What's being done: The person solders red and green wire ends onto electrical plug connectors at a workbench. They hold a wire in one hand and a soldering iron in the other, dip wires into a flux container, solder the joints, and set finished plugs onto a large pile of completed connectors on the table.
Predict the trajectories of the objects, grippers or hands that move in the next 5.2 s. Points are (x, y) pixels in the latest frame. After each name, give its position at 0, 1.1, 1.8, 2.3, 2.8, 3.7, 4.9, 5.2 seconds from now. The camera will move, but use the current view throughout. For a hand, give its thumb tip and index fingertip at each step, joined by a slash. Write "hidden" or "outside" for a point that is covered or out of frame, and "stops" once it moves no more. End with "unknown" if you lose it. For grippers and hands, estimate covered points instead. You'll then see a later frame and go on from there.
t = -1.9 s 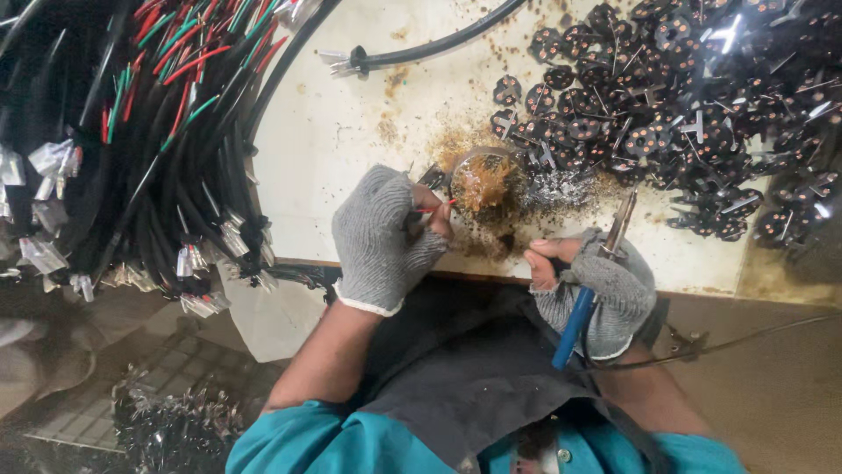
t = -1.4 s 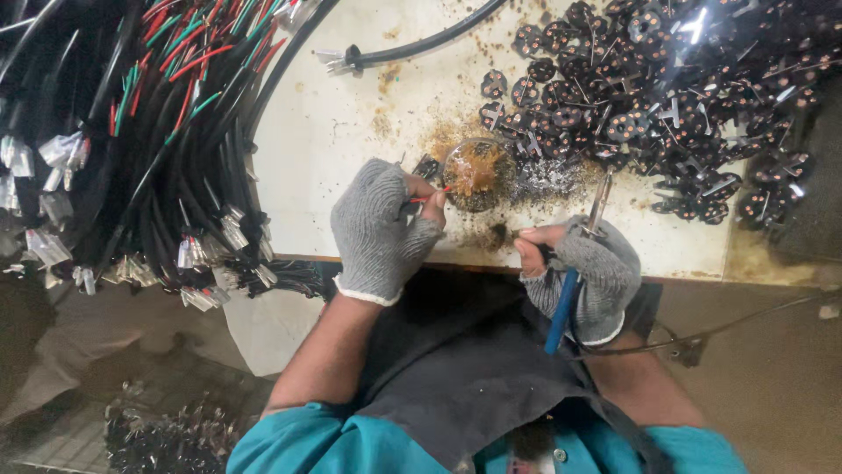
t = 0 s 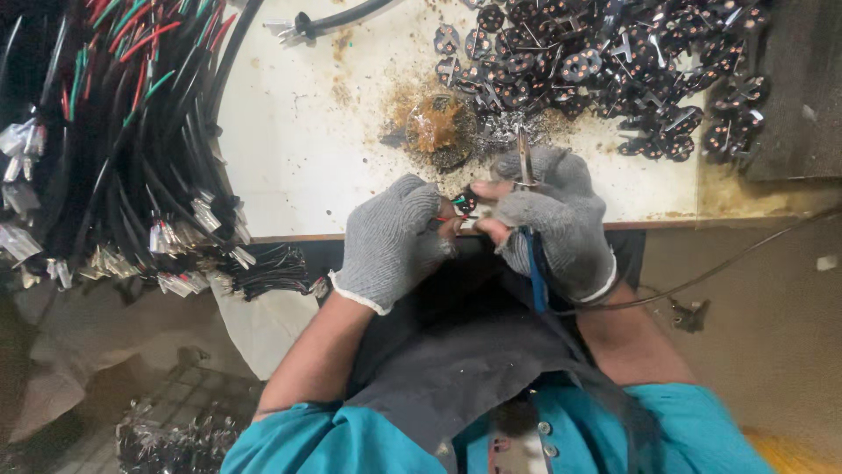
blue-handled soldering iron: (531, 224) (525, 244) (530, 289) (529, 275) (532, 284) (544, 266) (652, 120) (561, 214)
black cable with red and green wires: (401, 237) (408, 232) (412, 233) (411, 233) (411, 235) (411, 231) stops
left hand: (454, 224)/(444, 214) (463, 208)/(447, 210) (463, 217)/(449, 212) (464, 212)/(450, 210) (467, 220)/(451, 219) (464, 208)/(448, 211) (468, 194)/(446, 203) (467, 198)/(451, 205)
right hand: (473, 216)/(484, 200) (485, 260)/(495, 213) (511, 290)/(507, 282) (507, 266)/(501, 251) (509, 272)/(518, 280) (522, 259)/(535, 252) (609, 102)/(626, 86) (524, 212)/(539, 194)

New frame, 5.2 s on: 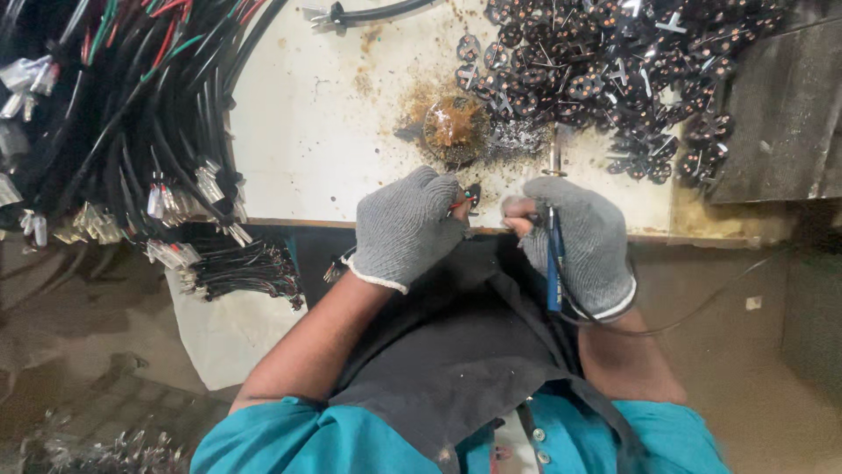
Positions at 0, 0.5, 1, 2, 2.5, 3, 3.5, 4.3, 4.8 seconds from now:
blue-handled soldering iron: (554, 221) (549, 174) (542, 201) (541, 210) (544, 223) (530, 199) (534, 219) (543, 228) (569, 259)
black cable with red and green wires: (412, 224) (412, 227) (412, 226) (414, 228) (416, 231) (464, 75) hidden hidden hidden
round black connector disc: (472, 195) (472, 197) (475, 196) (476, 197) (482, 211) hidden hidden hidden hidden
round black connector disc: hidden (506, 164) (518, 171) (494, 185) (491, 187) (485, 192) stops
black cable with red and green wires: hidden hidden hidden hidden hidden hidden (142, 128) (354, 276) (422, 269)
left hand: (465, 201)/(450, 207) (466, 206)/(449, 206) (463, 202)/(454, 204) (464, 207)/(453, 203) (448, 237)/(445, 220) (553, 177)/(601, 109) (177, 149)/(144, 123) (375, 263)/(368, 263) (457, 277)/(443, 267)
right hand: (518, 218)/(536, 200) (503, 168)/(515, 156) (516, 188)/(509, 184) (487, 204)/(501, 187) (473, 221)/(489, 189) (495, 201)/(498, 177) (483, 213)/(495, 202) (474, 223)/(499, 186) (486, 257)/(496, 244)

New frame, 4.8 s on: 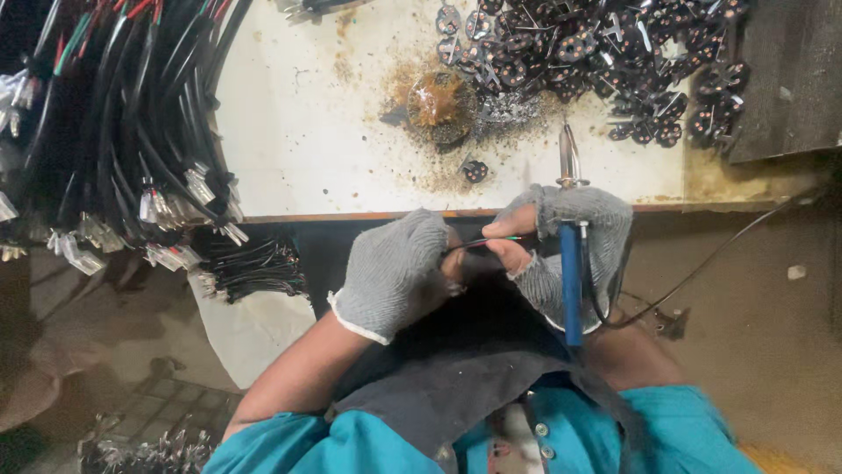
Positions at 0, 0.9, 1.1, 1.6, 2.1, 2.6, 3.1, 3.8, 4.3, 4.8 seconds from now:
blue-handled soldering iron: (571, 234) (567, 234) (556, 238) (554, 241) (562, 234) (563, 229) (564, 204) (559, 213) (562, 214) (537, 201)
black cable with red and green wires: (421, 257) (425, 249) (426, 241) (429, 262) (421, 247) (429, 240) (441, 226) (438, 228) (442, 232) (358, 135)
left hand: (461, 263)/(445, 253) (463, 237)/(453, 230) (467, 234)/(463, 223) (458, 262)/(462, 249) (471, 253)/(462, 232) (474, 247)/(470, 230) (473, 242)/(477, 216) (473, 236)/(467, 224) (467, 252)/(471, 230) (407, 127)/(392, 127)
right hand: (483, 239)/(494, 225) (486, 232)/(503, 229) (484, 240)/(504, 236) (489, 258)/(533, 197) (483, 248)/(495, 241) (485, 236)/(499, 223) (494, 216)/(503, 207) (487, 217)/(499, 205) (491, 212)/(500, 206) (481, 186)/(514, 173)

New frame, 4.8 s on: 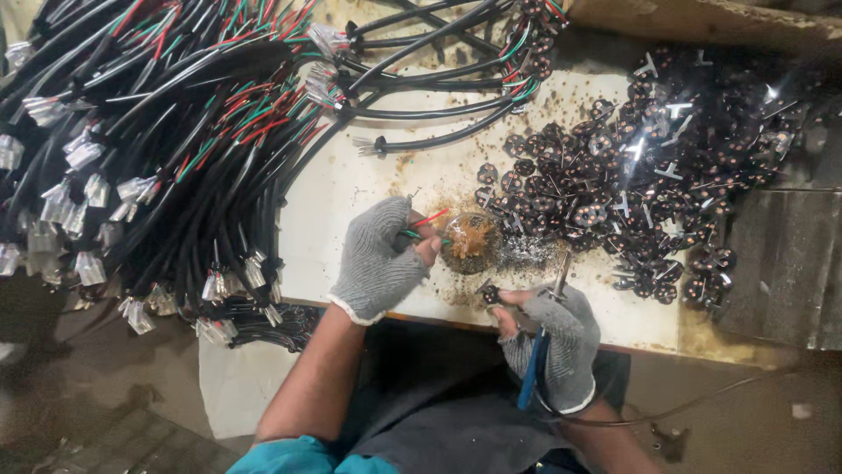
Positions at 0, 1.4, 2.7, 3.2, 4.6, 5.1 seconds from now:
blue-handled soldering iron: (543, 332) (517, 327) (551, 358) (535, 381) (523, 393) (536, 383)
round black connector disc: (491, 294) (477, 298) stops
black cable with red and green wires: (395, 241) (395, 295) (420, 318) (425, 317) stops
left hand: (438, 242)/(424, 238) (440, 300)/(426, 290) (459, 320)/(446, 316) (463, 321)/(453, 314) (466, 316)/(449, 316) (465, 313)/(450, 311)
right hand: (495, 305)/(526, 303) (476, 310)/(490, 304) (500, 372)/(515, 324) (500, 374)/(510, 351) (507, 382)/(497, 362) (507, 365)/(505, 345)

